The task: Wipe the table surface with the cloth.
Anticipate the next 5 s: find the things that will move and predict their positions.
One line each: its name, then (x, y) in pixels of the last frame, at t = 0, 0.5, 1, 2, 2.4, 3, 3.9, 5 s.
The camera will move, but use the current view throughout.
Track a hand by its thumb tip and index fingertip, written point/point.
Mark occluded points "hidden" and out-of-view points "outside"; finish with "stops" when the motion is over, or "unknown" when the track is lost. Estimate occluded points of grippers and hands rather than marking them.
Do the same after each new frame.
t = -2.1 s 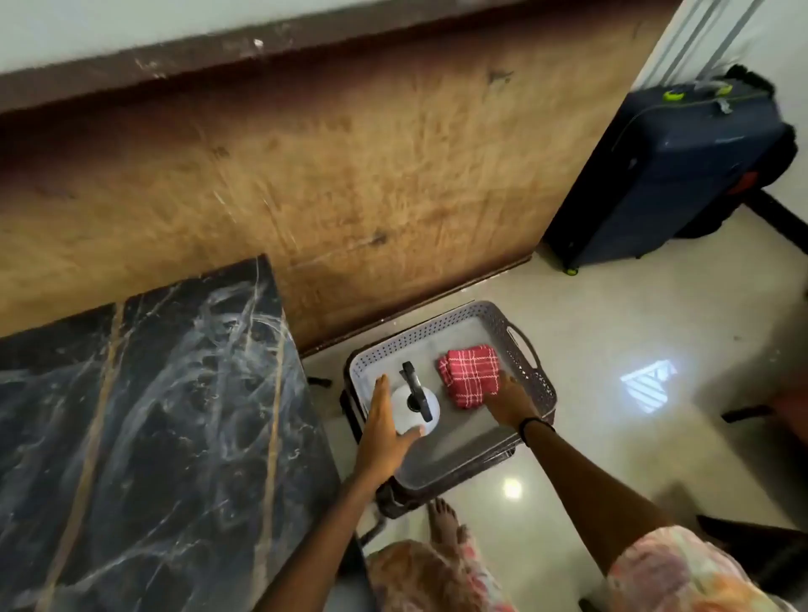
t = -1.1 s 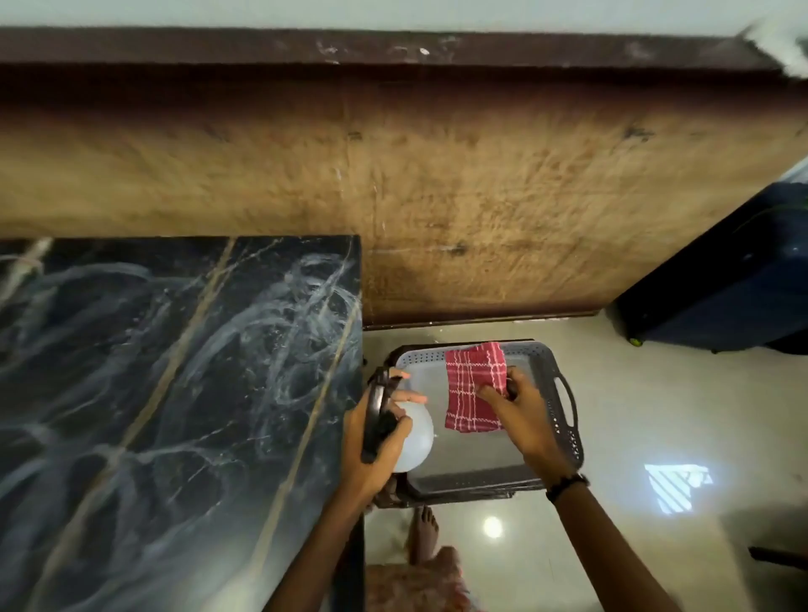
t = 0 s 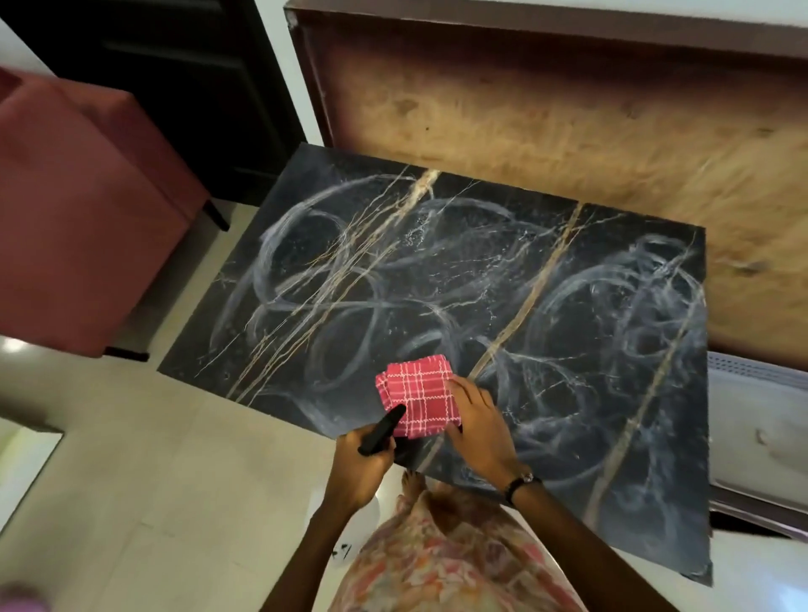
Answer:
white spray bottle with black trigger: (353, 495) (356, 489) (356, 490) (339, 489) (338, 487) (285, 447) (59, 391) (40, 347)
red checked cloth: (418, 395) (419, 395) (419, 395) (419, 395) (418, 397) (392, 389) (224, 353) (241, 345)
left hand: (390, 443)/(394, 444) (411, 445)/(404, 437) (416, 447)/(408, 441) (406, 445)/(397, 438) (404, 443)/(397, 438) (300, 413)/(309, 404) (67, 361)/(95, 340) (70, 322)/(73, 293)
right hand: (447, 415)/(448, 376) (455, 427)/(444, 388) (455, 428)/(444, 387) (456, 424)/(444, 386) (449, 413)/(445, 385) (397, 374)/(397, 371) (195, 381)/(211, 359) (224, 369)/(223, 345)

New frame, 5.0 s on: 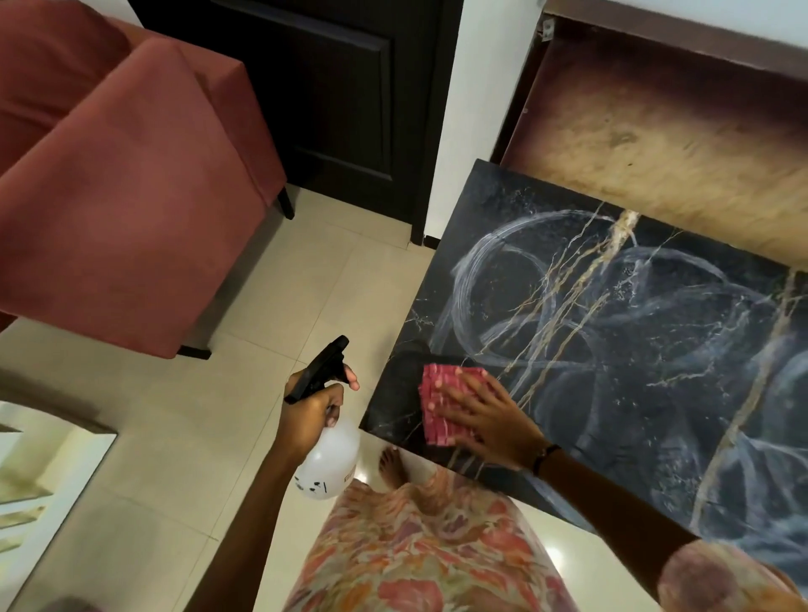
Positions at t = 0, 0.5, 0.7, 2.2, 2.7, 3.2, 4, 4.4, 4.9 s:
white spray bottle with black trigger: (324, 433) (349, 402) (367, 381) (422, 299) (433, 268) (445, 240) (436, 232) (442, 233) (488, 246)
red checked cloth: (453, 404) (429, 419) (457, 362) (479, 311) (464, 272) (470, 230) (509, 187) (510, 215) (526, 207)
left hand: (337, 395)/(358, 365) (360, 368)/(381, 342) (374, 349)/(397, 326) (437, 277)/(448, 268) (445, 246)/(459, 237) (458, 221)/(469, 214) (448, 213)/(462, 207) (454, 216)/(471, 209) (503, 224)/(514, 222)
right hand: (449, 436)/(435, 403) (431, 454)/(412, 423) (452, 392)/(438, 363) (477, 332)/(462, 307) (459, 291)/(449, 270) (458, 249)/(452, 228) (495, 200)/(495, 179) (497, 230)/(495, 207) (513, 223)/(511, 200)

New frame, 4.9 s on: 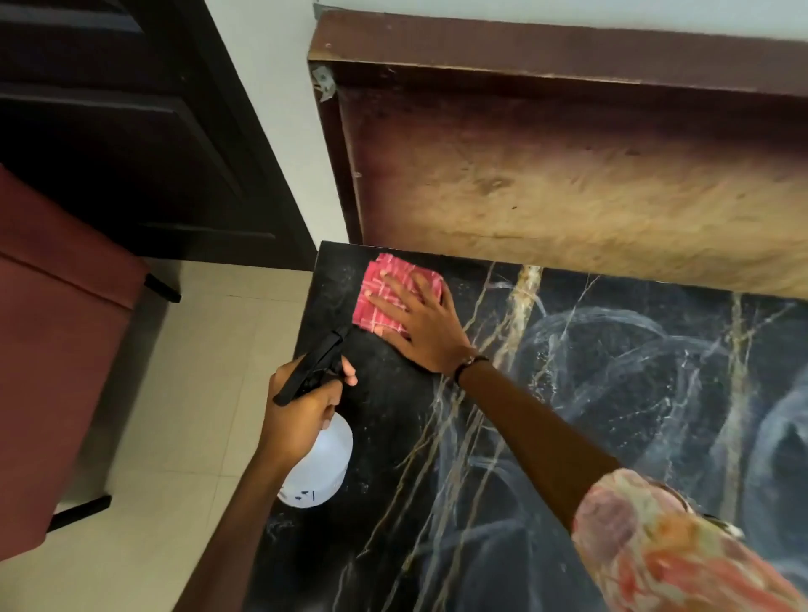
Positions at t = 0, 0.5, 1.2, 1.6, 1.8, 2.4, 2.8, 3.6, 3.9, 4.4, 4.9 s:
white spray bottle with black trigger: (314, 438) (386, 445) (415, 484) (417, 525) (423, 553) outside outside outside outside outside outside
red checked cloth: (396, 297) (455, 275) (493, 325) (530, 319) (510, 397) (509, 445) (446, 372) (458, 528) (504, 451) (515, 536) outside
left hand: (334, 391)/(352, 377) (397, 396)/(416, 383) (424, 426)/(449, 417) (429, 461)/(452, 453) (435, 483)/(459, 477) (444, 557)/(469, 554) (429, 586)/(449, 587) outside outside outside outside
right hand: (382, 329)/(374, 294) (434, 301)/(433, 267) (481, 359)/(471, 321) (508, 351)/(505, 315) (501, 434)/(486, 394) (503, 487)/(482, 443) (431, 409)/(420, 367) (450, 577)/(429, 528) (482, 489)/(478, 436) (504, 579)/(491, 524) outside

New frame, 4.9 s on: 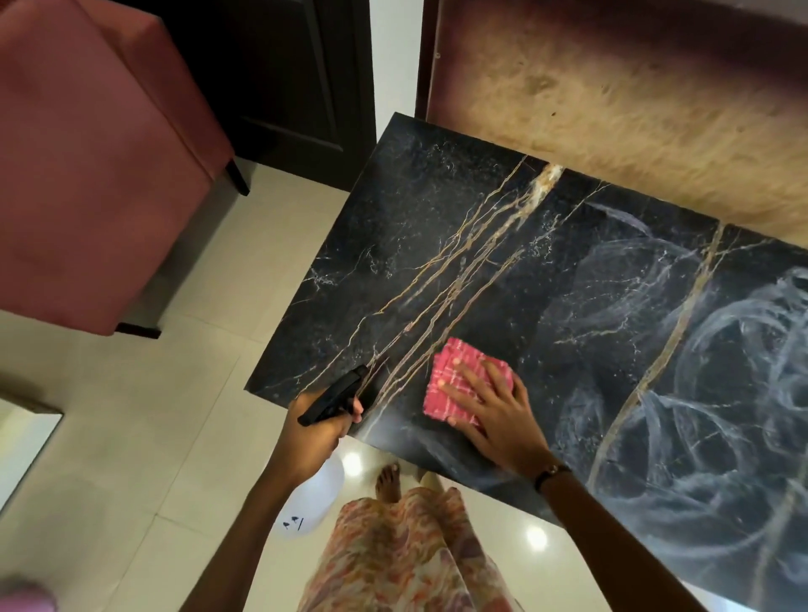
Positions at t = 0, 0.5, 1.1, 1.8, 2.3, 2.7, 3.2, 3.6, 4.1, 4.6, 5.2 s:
white spray bottle with black trigger: (312, 467) (288, 494) (273, 514) (381, 528) (456, 537) (487, 532) (509, 516) (499, 461) (498, 391) (513, 329) (518, 279)
red checked cloth: (466, 382) (422, 427) (397, 432) (538, 468) (578, 507) (553, 466) (569, 395) (611, 373) (608, 351) (607, 319) (613, 261)
left hand: (343, 423)/(364, 418) (314, 443)/(333, 433) (298, 457)/(319, 446) (411, 464)/(430, 462) (475, 480)/(498, 472) (503, 467)/(527, 470) (525, 455)/(544, 452) (520, 413)/(542, 408) (525, 357)/(547, 352) (535, 303)/(559, 296) (539, 253)/(564, 248)
right hand: (453, 416)/(445, 380) (410, 467)/(400, 427) (387, 470)/(379, 432) (530, 507)/(519, 466) (573, 550)/(555, 506) (546, 508)/(532, 464) (558, 428)/(549, 391) (600, 403)/(594, 368) (599, 379)/(592, 345) (600, 344)/(590, 313) (605, 283)/(600, 256)

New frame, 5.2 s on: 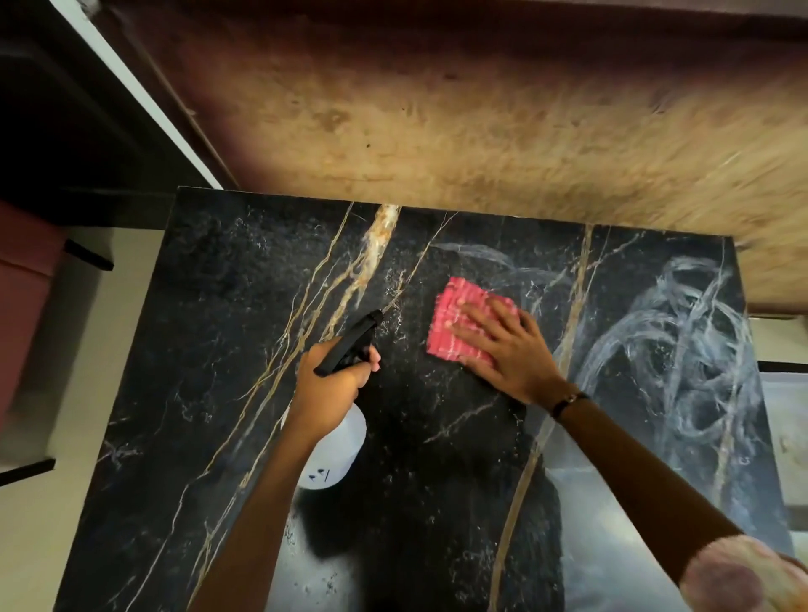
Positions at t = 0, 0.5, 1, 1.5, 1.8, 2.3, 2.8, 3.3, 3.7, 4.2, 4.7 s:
white spray bottle with black trigger: (331, 423) (333, 386) (332, 389) (398, 400) (451, 402) (502, 423) (521, 460) (527, 521) (541, 576) outside (572, 604)
red checked cloth: (470, 322) (454, 281) (398, 243) (509, 229) (552, 274) (564, 292) (567, 315) (552, 339) (615, 350) (630, 422) (621, 472)
left hand: (360, 367)/(380, 363) (367, 334)/(382, 329) (367, 334)/(384, 329) (417, 350)/(443, 342) (469, 353)/(494, 346) (519, 371)/(546, 363) (544, 402)/(568, 401) (546, 455)/(568, 454) (557, 498)/(586, 503) (565, 560)/(593, 560) (600, 567)/(594, 565)
right hand: (465, 353)/(455, 317) (448, 312)/(439, 280) (385, 273)/(380, 240) (488, 254)/(494, 221) (545, 306)/(536, 272) (557, 326)/(545, 289) (562, 351)/(547, 314) (543, 373)/(531, 336) (600, 380)/(589, 340) (629, 458)/(610, 418) (622, 510)/(601, 472)

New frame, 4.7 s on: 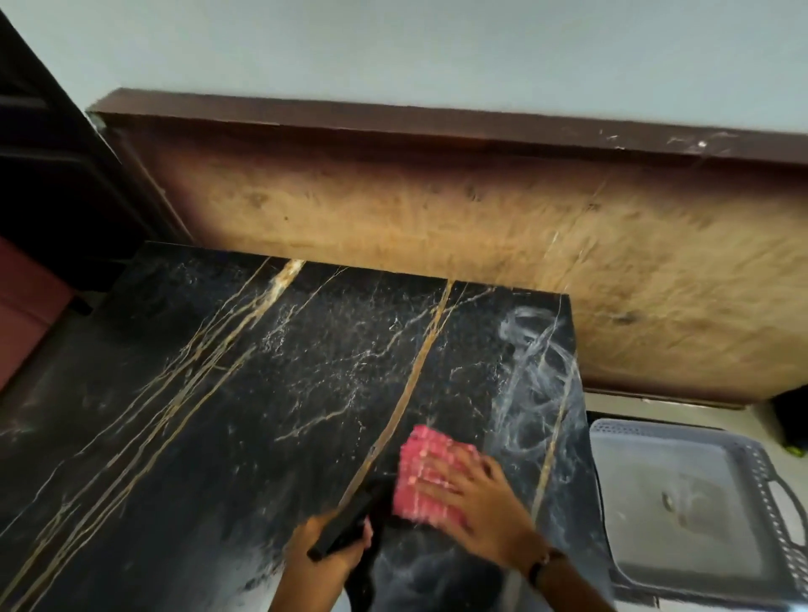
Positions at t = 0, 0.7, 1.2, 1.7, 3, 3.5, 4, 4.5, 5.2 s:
white spray bottle with black trigger: (335, 568) outside outside outside outside outside outside (471, 607) (450, 453)
red checked cloth: (436, 476) (470, 489) (451, 601) outside outside outside (574, 608) (537, 528) (554, 433)
left hand: (371, 538)/(367, 537) (359, 600)/(361, 609) outside outside outside outside (500, 608)/(508, 608) (505, 535)/(517, 541) (488, 413)/(500, 416)
right hand: (433, 514)/(417, 474) (459, 528)/(456, 481) outside/(433, 598) outside outside outside outside/(554, 608) (540, 578)/(518, 529) (553, 471)/(539, 431)

